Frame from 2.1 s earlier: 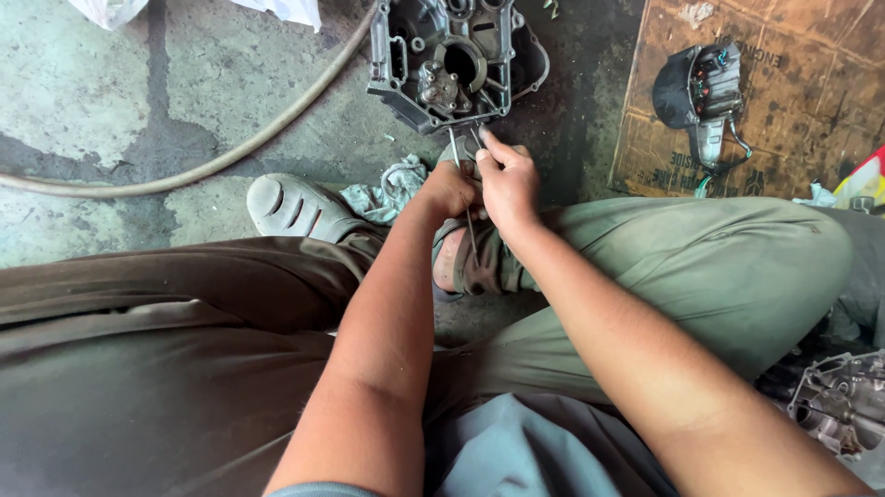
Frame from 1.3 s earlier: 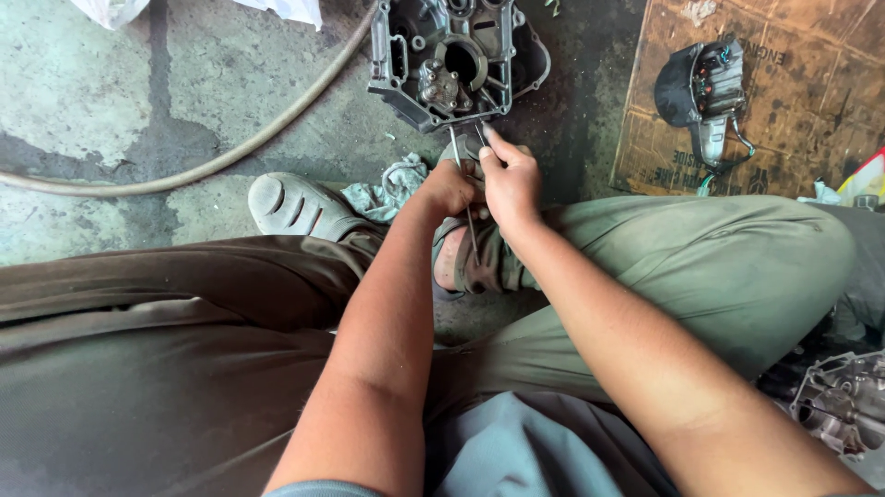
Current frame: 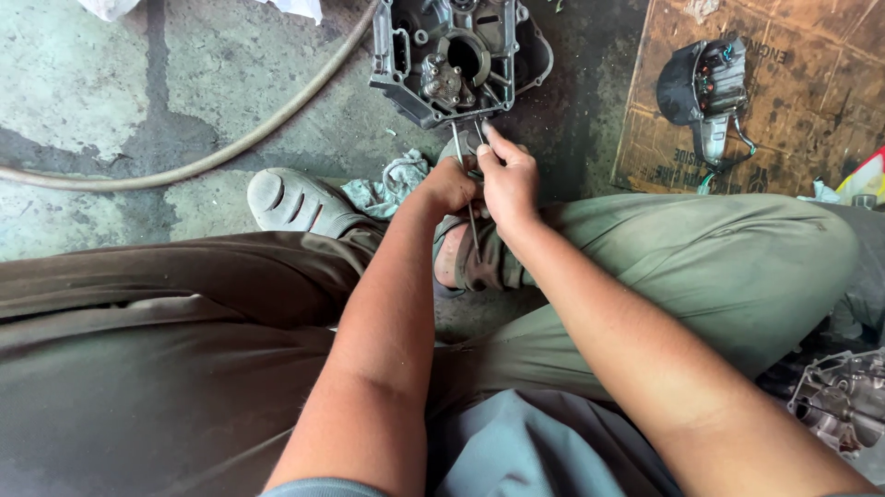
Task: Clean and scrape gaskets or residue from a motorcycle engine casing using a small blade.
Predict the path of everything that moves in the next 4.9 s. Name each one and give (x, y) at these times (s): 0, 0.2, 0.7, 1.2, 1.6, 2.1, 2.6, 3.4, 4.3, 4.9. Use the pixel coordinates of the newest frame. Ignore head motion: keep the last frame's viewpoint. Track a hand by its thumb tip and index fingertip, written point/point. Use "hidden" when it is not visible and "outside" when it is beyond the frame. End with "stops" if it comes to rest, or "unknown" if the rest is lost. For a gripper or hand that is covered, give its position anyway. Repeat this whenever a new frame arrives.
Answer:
small flat metal scraper blade: (481, 133) (479, 132) (480, 128) (481, 127) (481, 137) (470, 143) (462, 139) (464, 139) (466, 134) (458, 136)
left hand: (486, 192)/(493, 176) (487, 189)/(491, 175) (488, 191)/(493, 177) (487, 192)/(490, 181) (482, 189)/(482, 184) (489, 181)/(484, 177) (485, 177)/(480, 180) (486, 178)/(475, 183) (487, 182)/(474, 177) (479, 175)/(470, 175)
right hand: (481, 147)/(485, 124) (479, 148)/(483, 124) (481, 145)/(487, 121) (481, 145)/(489, 117) (471, 151)/(476, 126) (466, 148)/(476, 129) (461, 149)/(464, 131) stops

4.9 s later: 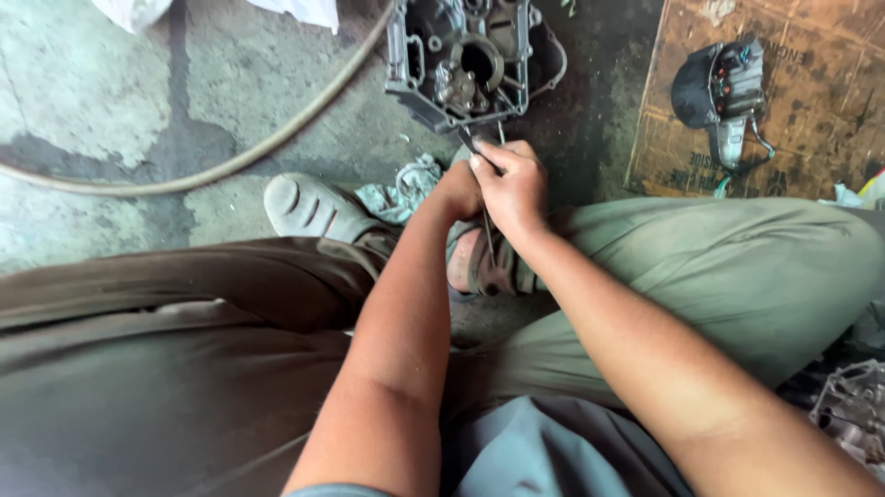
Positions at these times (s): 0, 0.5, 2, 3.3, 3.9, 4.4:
small flat metal scraper blade: (476, 148) (468, 137) (478, 134) (478, 129) (471, 125) (470, 117)
right hand: (476, 159)/(479, 142) (469, 146)/(472, 131) (472, 142)/(475, 127) (477, 139)/(483, 125) (472, 136)/(475, 122) (471, 127)/(475, 110)

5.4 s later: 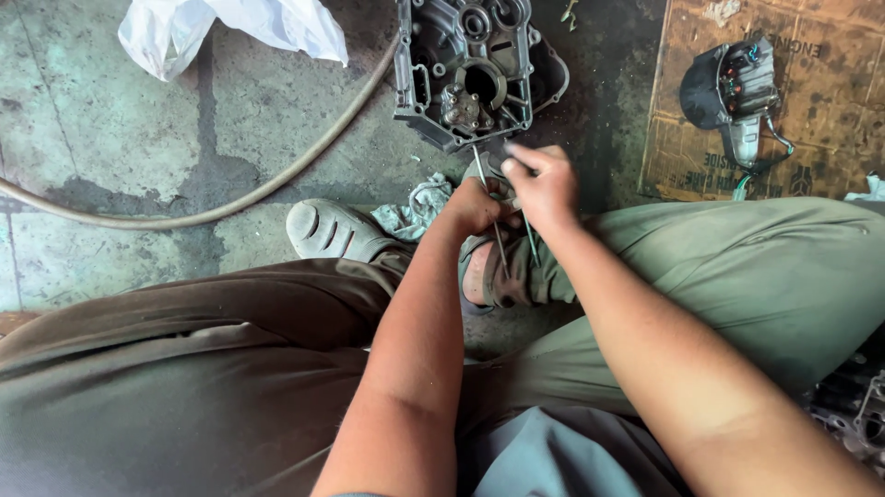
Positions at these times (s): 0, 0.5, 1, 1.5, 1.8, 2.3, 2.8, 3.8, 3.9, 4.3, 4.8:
grey metal engine casing with long studs: (469, 59) (467, 56) (462, 56) (466, 54) (457, 53) (457, 46) (447, 47) (448, 40) stops
small flat metal scraper blade: (514, 155) (542, 143) (565, 123) (578, 107) (410, 160) hidden hidden (520, 106) (516, 109) (498, 119) (541, 46)
pale blue-grey rag: (415, 208) (415, 208) (415, 208) (415, 208) (415, 208) (401, 213) (380, 136) (517, 132) (563, 100) (512, 39) (551, 75)
left hand: (516, 212)/(512, 203) (520, 204)/(513, 201) (514, 202)/(510, 199) (516, 202)/(512, 201) (496, 205)/(495, 186) (505, 207)/(487, 199) (517, 196)/(486, 191) stops
right hand: (508, 168)/(512, 149) (538, 150)/(545, 135) (560, 132)/(566, 116) (572, 114)/(578, 102) (413, 171)/(403, 156) (424, 193)/(419, 190) (460, 143)/(434, 131) (546, 124)/(525, 117) (621, 102)/(617, 97) (506, 120)/(486, 96) (557, 75)/(557, 66)

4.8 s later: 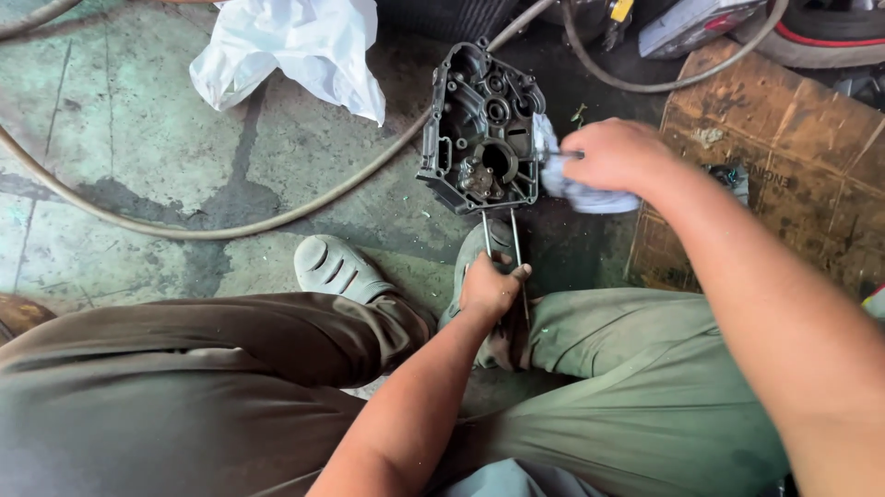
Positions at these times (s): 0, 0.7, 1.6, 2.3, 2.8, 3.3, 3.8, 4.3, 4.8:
small flat metal scraper blade: (564, 153) hidden hidden (529, 237) (550, 220) (573, 201) (559, 213) (532, 226) (526, 220)
pale blue-grey rag: (570, 177) (550, 169) (468, 241) (482, 209) (496, 219) (516, 227) (512, 206) (515, 274) (526, 278)
left hand: (527, 270)/(501, 264) (534, 267)/(506, 260) (524, 263)/(508, 245) (526, 251)/(509, 214) (518, 250)/(514, 236) (508, 235)/(501, 224) (499, 198)/(503, 197) (524, 274)/(500, 272) (535, 279)/(513, 269)
right hand: (575, 178)/(575, 171) (562, 174)/(561, 164) (500, 222)/(494, 218) (536, 245)/(521, 234) (541, 248)/(542, 240) (583, 211)/(581, 206) (554, 199)/(556, 195) (527, 220)/(535, 212) (528, 228)/(534, 215)

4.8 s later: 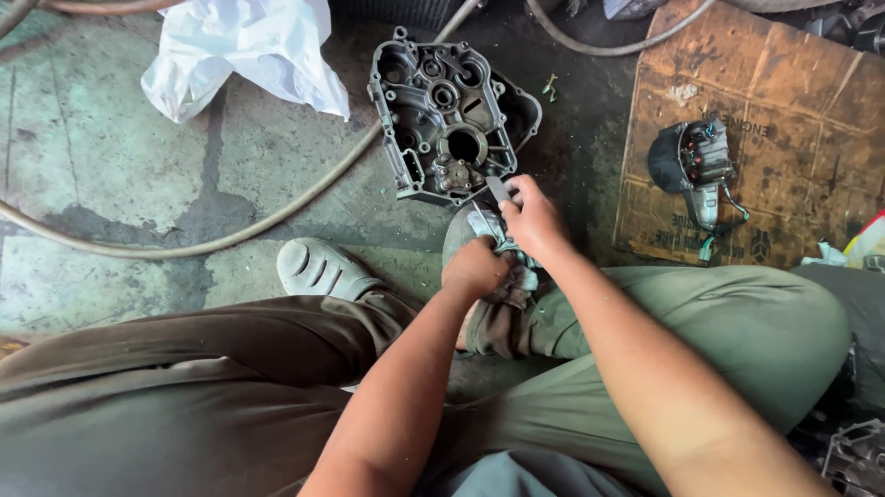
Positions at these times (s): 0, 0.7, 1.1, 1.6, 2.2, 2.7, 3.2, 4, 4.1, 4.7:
grey metal engine casing with long studs: (447, 119) (450, 119) (454, 117) (456, 123) (449, 128) (433, 132) (430, 136) (428, 132) (427, 131) (434, 129)
small flat metal scraper blade: (502, 195) (495, 204) (488, 202) (492, 206) (496, 205) (497, 209) (483, 220) (487, 217) (488, 216) (496, 211)
pale blue-grey rag: (507, 255) (510, 263) (522, 270) (503, 278) (366, 227) (365, 202) stops
left hand: (515, 258)/(493, 248) (515, 256)/(495, 246) (513, 262)/(507, 245) (486, 268)/(472, 265) (418, 174)/(415, 183) (427, 188)/(397, 177) (429, 196)/(394, 184) (432, 191)/(394, 180) (430, 192)/(393, 180) (438, 189)/(404, 182)
right hand: (504, 204)/(510, 189) (504, 212)/(510, 196) (493, 215)/(500, 197) (499, 215)/(501, 199) (503, 215)/(505, 200) (501, 215)/(504, 213) (490, 227)/(497, 218) stops

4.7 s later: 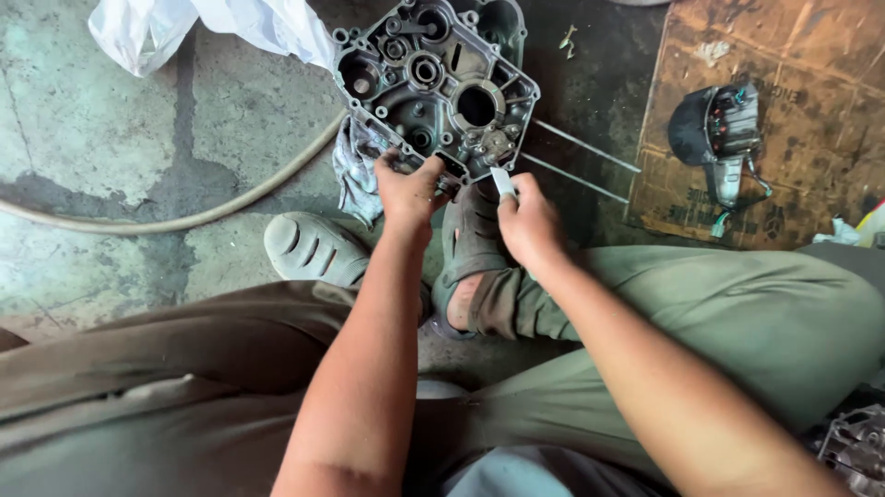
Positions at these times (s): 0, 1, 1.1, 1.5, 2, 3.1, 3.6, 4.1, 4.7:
small flat metal scraper blade: (503, 184) (526, 173) (515, 172) (497, 174) (514, 162) (497, 172) stops
left hand: (440, 159)/(401, 150) (432, 157)/(396, 150) (433, 157)/(395, 151) (438, 153)/(401, 147) (433, 154)/(400, 149) (405, 145)/(420, 157) (413, 144)/(427, 156) (410, 143)/(424, 161) (406, 149)/(421, 163)
right hand: (496, 197)/(503, 190) (525, 185)/(532, 178) (520, 181)/(528, 174) (499, 182)/(502, 184) (507, 166)/(509, 178) (494, 179)/(497, 187) (496, 180)/(501, 183) (498, 179)/(503, 183) (504, 179)/(509, 181)

